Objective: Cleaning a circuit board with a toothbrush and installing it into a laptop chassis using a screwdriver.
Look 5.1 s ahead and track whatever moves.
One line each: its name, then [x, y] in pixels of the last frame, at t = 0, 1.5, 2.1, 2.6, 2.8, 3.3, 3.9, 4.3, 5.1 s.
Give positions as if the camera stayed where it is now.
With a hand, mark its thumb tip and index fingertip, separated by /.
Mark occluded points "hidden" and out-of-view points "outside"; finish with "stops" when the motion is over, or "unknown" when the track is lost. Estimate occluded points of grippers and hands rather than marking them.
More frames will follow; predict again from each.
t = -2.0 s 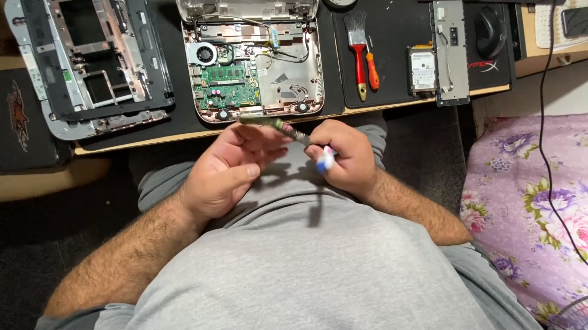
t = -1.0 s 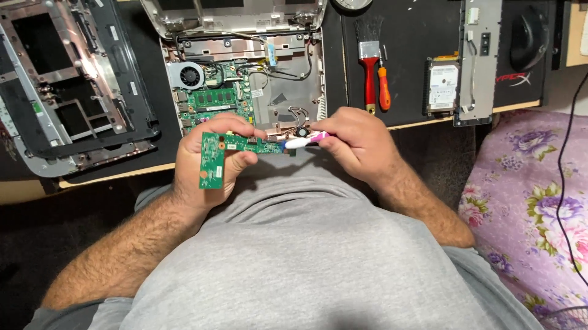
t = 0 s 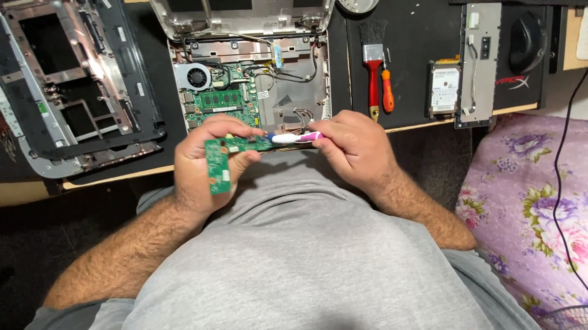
green L-shaped circuit board: [237, 145] [269, 159] [271, 160] [267, 162] [255, 160] [259, 160] [253, 160] [241, 151] [244, 154]
pink and white toothbrush: [311, 137] [294, 155] [293, 152] [292, 162] [302, 159] [304, 146] [298, 158] [310, 151] [308, 162]
left hand: [263, 151]/[250, 131] [290, 170]/[288, 148] [286, 175]/[285, 151] [287, 177]/[286, 154] [282, 173]/[279, 146] [283, 171]/[277, 143] [281, 169]/[273, 144] [265, 156]/[255, 134] [259, 168]/[258, 140]
right hand: [315, 141]/[311, 129] [296, 162]/[296, 147] [298, 158]/[300, 143] [294, 167]/[299, 153] [303, 165]/[309, 152] [306, 152]/[310, 143] [297, 162]/[299, 155] [309, 156]/[314, 150] [308, 163]/[304, 165]

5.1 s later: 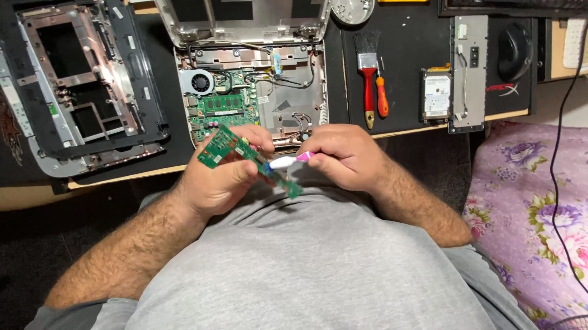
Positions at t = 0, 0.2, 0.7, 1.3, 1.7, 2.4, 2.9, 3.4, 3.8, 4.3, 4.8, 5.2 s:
green L-shaped circuit board: [243, 150] [245, 153] [248, 159] [242, 156] [232, 149] [227, 141] [303, 129] [321, 112] [314, 88] [317, 87] stops
pink and white toothbrush: [304, 157] [304, 158] [295, 147] [306, 177] [377, 89] [411, 66] [408, 77] stops
left hand: [258, 163]/[257, 137] [256, 170]/[261, 146] [255, 177]/[265, 149] [249, 181]/[256, 153] [242, 160]/[243, 135] [238, 142]/[248, 128] [302, 151]/[311, 136] [314, 133]/[322, 109] [300, 123]/[308, 89] [310, 118]/[303, 102] [308, 114]/[298, 104] [312, 111]/[299, 107]
right hand: [304, 158]/[301, 161] [303, 158]/[300, 162] [294, 147]/[293, 150] [303, 175]/[298, 173] [377, 98]/[378, 97] [395, 91]/[400, 73] [316, 161]/[322, 122] [314, 137]/[317, 122] [307, 124]/[309, 107] [312, 118]/[312, 103] [316, 118]/[316, 102] [315, 119]/[321, 114]

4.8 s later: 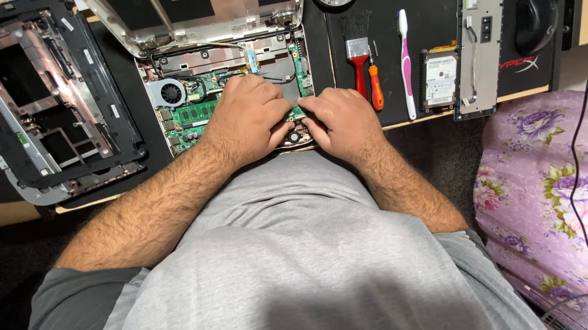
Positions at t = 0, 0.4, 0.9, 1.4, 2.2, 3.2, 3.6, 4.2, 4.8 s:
left hand: [293, 120]/[281, 110] [296, 117]/[282, 114] [293, 123]/[281, 114] [294, 123]/[284, 112] [293, 122]/[282, 111] [290, 111]/[293, 110] [289, 116]/[292, 96] [301, 123]/[292, 87] [268, 99]/[276, 100]
right hand: [305, 120]/[303, 103] [304, 120]/[310, 114] [304, 119]/[311, 118] [304, 118]/[310, 117] [303, 119]/[307, 112] [304, 118]/[306, 113] [307, 118]/[304, 111] [317, 121]/[314, 110] [319, 123]/[318, 108]

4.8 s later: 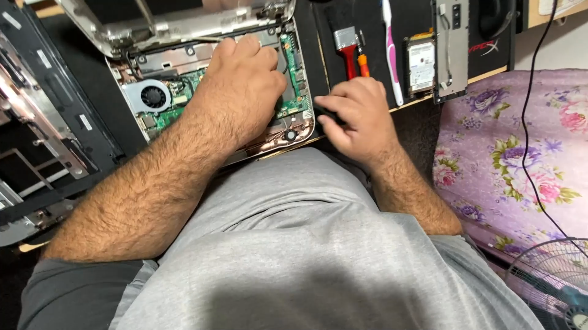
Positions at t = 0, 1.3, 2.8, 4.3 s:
green L-shaped circuit board: [296, 79] [277, 80] [281, 77] [297, 81]
left hand: [262, 96]/[270, 96] [262, 114]/[268, 110] [263, 110]/[265, 103] [278, 114]/[279, 101]
right hand: [320, 116]/[317, 101] [296, 112]/[293, 97] [292, 111]/[287, 92] [362, 88]/[363, 74]

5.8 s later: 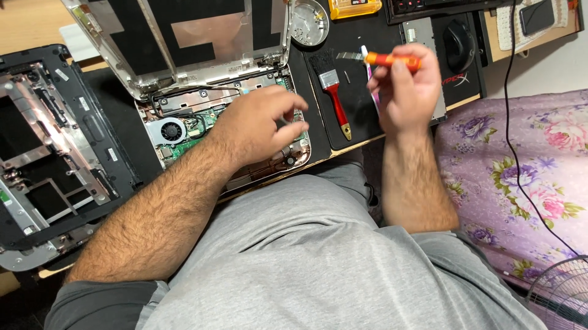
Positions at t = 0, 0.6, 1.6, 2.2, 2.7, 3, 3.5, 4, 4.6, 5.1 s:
green L-shaped circuit board: [296, 119] [296, 119] [296, 119] [296, 119] [291, 108] [289, 101] [291, 98] [289, 93] [291, 100] [292, 100]
orange screwdriver: [386, 60] [351, 102] [350, 115] [348, 113] [328, 64] [313, 65] stops
left hand: [305, 127]/[304, 112] [302, 104]/[304, 107] [302, 105]/[307, 108] [298, 124]/[301, 105] [283, 133]/[277, 126] [275, 118]/[272, 124] [276, 115]/[276, 117] [280, 117]/[282, 116] [284, 145]/[279, 130] [285, 144]/[281, 129]
right hand: [396, 60]/[398, 51] [361, 105]/[361, 91] [354, 121]/[357, 109] [350, 118]/[349, 107] [323, 68]/[326, 45] [305, 69]/[306, 49] stops

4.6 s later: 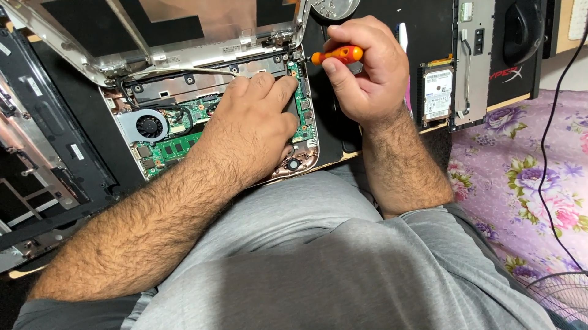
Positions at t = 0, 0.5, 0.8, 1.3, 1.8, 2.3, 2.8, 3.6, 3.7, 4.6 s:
green L-shaped circuit board: [301, 105] [303, 104] [302, 105] [302, 106] [290, 107] [286, 110] [289, 109] [292, 109] [292, 110] [293, 117]
orange screwdriver: [336, 56] [335, 56] [333, 56] [328, 56] [310, 61] [307, 55] [306, 54] [312, 53] [315, 58] [322, 52]
left hand: [288, 147]/[284, 128] [289, 145]/[287, 128] [290, 149]/[288, 126] [290, 146]/[287, 128] [285, 130]/[288, 132] [286, 129]/[290, 131] [285, 130]/[287, 131] [284, 130]/[288, 129] [284, 132]/[288, 128] [286, 138]/[288, 131]
right hand: [328, 57]/[330, 33] [326, 57]/[330, 33] [324, 58]/[327, 33] [316, 59]/[320, 24] [325, 62]/[314, 37] [308, 54]/[323, 52] [312, 64]/[321, 46] [318, 54]/[320, 37] [305, 64]/[333, 56] [312, 62]/[339, 41]

